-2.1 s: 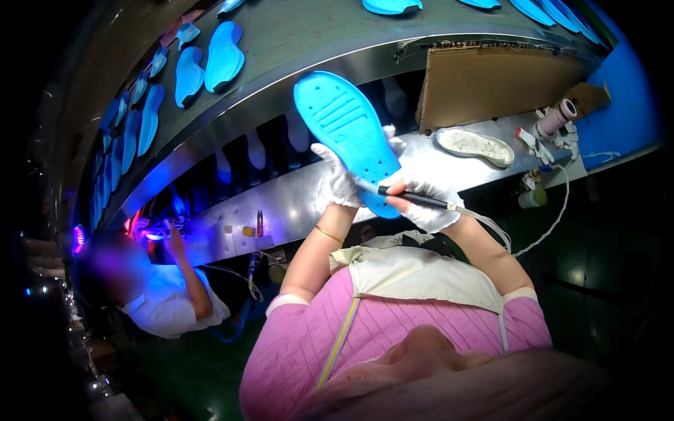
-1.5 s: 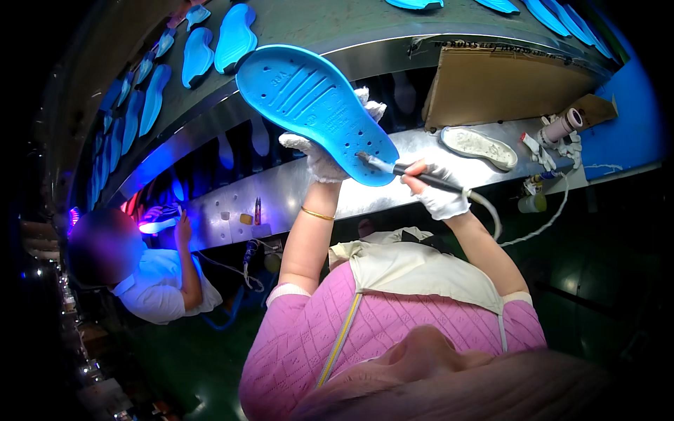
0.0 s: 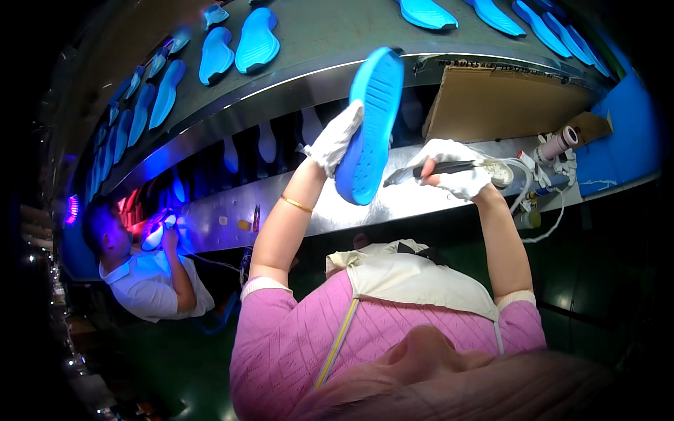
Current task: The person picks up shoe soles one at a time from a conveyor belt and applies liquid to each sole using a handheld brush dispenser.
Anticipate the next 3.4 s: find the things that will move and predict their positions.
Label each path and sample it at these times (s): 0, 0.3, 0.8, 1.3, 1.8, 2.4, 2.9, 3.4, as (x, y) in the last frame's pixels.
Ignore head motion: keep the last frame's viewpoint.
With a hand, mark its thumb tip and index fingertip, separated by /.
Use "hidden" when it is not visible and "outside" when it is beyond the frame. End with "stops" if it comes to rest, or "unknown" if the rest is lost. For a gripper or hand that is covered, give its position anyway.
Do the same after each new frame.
black brush dispenser with hose: (436, 169) (431, 166) (420, 167) (401, 205) (420, 169) (390, 201) (401, 181) (405, 185)
blue shoe sole: (370, 126) (358, 168) (382, 171) (367, 154) (365, 149) (352, 113) (347, 105) (386, 110)
left hand: (356, 105)/(379, 112) (332, 130)/(373, 139) (345, 144)/(389, 143) (327, 136)/(379, 129) (312, 139)/(379, 126) (306, 145)/(365, 116) (299, 132)/(362, 104) (332, 107)/(391, 107)
right hand: (425, 181)/(428, 176) (423, 171)/(431, 162) (402, 167)/(405, 161) (389, 198)/(389, 192) (407, 173)/(411, 167) (379, 197)/(380, 192) (389, 189)/(390, 183) (398, 193)/(402, 189)

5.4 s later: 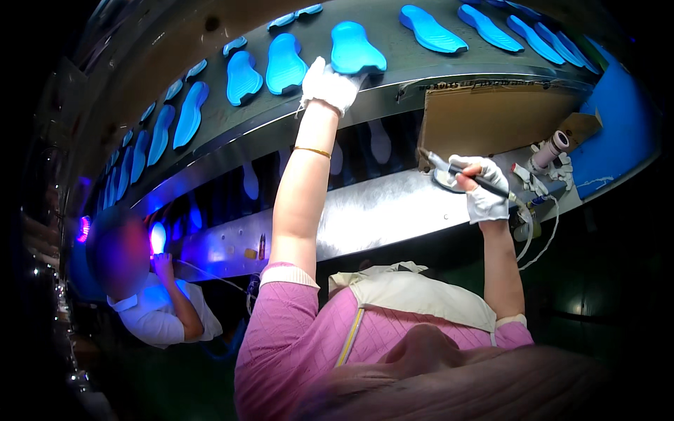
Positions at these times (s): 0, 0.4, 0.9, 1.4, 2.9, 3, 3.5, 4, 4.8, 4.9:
black brush dispenser with hose: (465, 175) (466, 191) (455, 183) (458, 187) (461, 177) (466, 187) (423, 158) (389, 181) (409, 208) (401, 208)
blue shoe sole: (285, 64) (285, 64) (285, 64) (285, 64) (332, 206) (356, 207) (390, 190) (376, 191) (366, 190) (360, 183)
blue shoe sole: (243, 78) (243, 78) (250, 72) (231, 88) (243, 83) stops
left hand: (359, 81)/(351, 72) (306, 84)/(304, 65) (254, 96)/(240, 90) (246, 103)/(231, 103) (295, 109)/(306, 135) (323, 137)/(357, 143) (340, 155)/(387, 144) (328, 155)/(375, 148) (333, 180)/(381, 182) (323, 177)/(380, 174)
right hand: (459, 181)/(465, 174) (458, 194)/(463, 186) (447, 187)/(452, 178) (451, 190)/(455, 182) (452, 179)/(460, 172) (458, 184)/(466, 177) (415, 160)/(424, 150) (377, 181)/(384, 173) (394, 215)/(394, 209) (391, 213)/(392, 204)

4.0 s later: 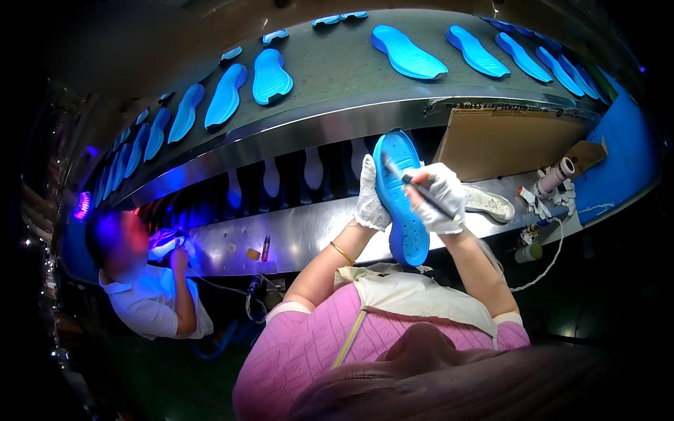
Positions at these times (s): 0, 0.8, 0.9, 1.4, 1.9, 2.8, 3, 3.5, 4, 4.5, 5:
black brush dispenser with hose: (421, 189) (435, 217) (429, 216) (410, 231) (429, 216) (442, 207) (448, 213) (462, 201) (438, 208) (424, 235) (450, 222)
blue shoe sole: (402, 198) (392, 196) (387, 189) (347, 160) (355, 150) (409, 179) (402, 175) (402, 200) (410, 200) (387, 189) (403, 176)
left hand: (361, 157)/(405, 156) (362, 183)/(405, 190) (354, 178)/(406, 182) (307, 173)/(380, 137) (303, 170)/(381, 137) (415, 150)/(418, 162) (402, 147)/(412, 157) (380, 176)/(417, 183) (377, 169)/(419, 171) (353, 160)/(403, 164) (357, 176)/(418, 167)
right hand: (410, 188)/(417, 181) (420, 223)/(421, 216) (418, 220)/(420, 212) (400, 239)/(402, 231) (420, 224)/(424, 217) (431, 220)/(434, 215) (442, 221)/(445, 217) (452, 192)/(462, 187) (423, 217)/(427, 208) (409, 244)/(413, 235) (429, 228)/(432, 224)

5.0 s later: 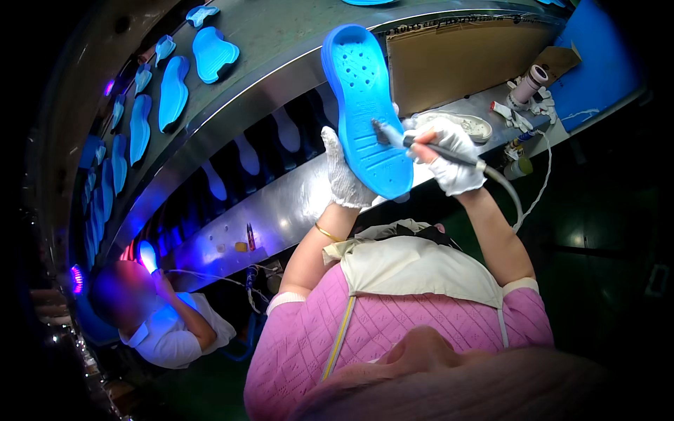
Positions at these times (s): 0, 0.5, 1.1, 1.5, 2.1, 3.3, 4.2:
black brush dispenser with hose: (430, 146) (394, 170) (407, 188) (384, 176) (412, 150) (433, 54) (444, 122)
blue shoe sole: (366, 112) (335, 91) (334, 86) (379, 103) (398, 127) (369, 119) outside
left hand: (317, 124)/(380, 98) (294, 121)/(351, 85) (283, 102)/(350, 84) (335, 88)/(368, 100) (373, 97)/(387, 116) (318, 120)/(373, 114) (309, 49)/(308, 28)
right hand: (409, 157)/(411, 152) (391, 169)/(391, 167) (396, 197)/(398, 187) (382, 184)/(379, 179) (406, 168)/(407, 161) (405, 62)/(408, 58) (425, 126)/(426, 120)

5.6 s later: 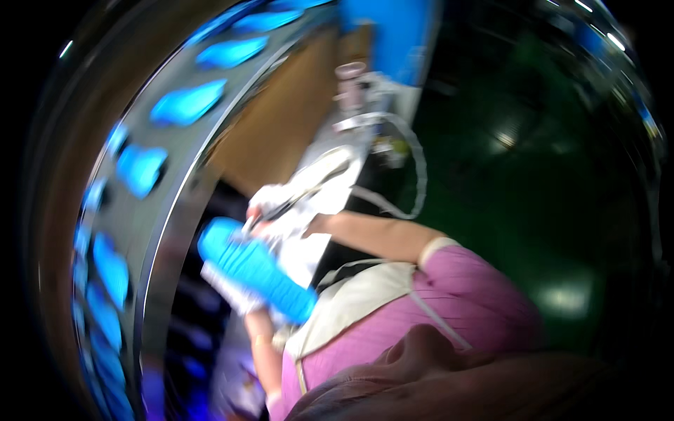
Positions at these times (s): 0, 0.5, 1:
black brush dispenser with hose: (278, 210) (261, 233) (283, 267)
blue shoe sole: (256, 269) (270, 255) (261, 264)
left hand: (224, 248)/(231, 234) (216, 268)/(237, 233) (209, 273)/(236, 239)
right hand: (255, 236)/(253, 223) (254, 247)/(245, 231) (279, 272)/(274, 267)

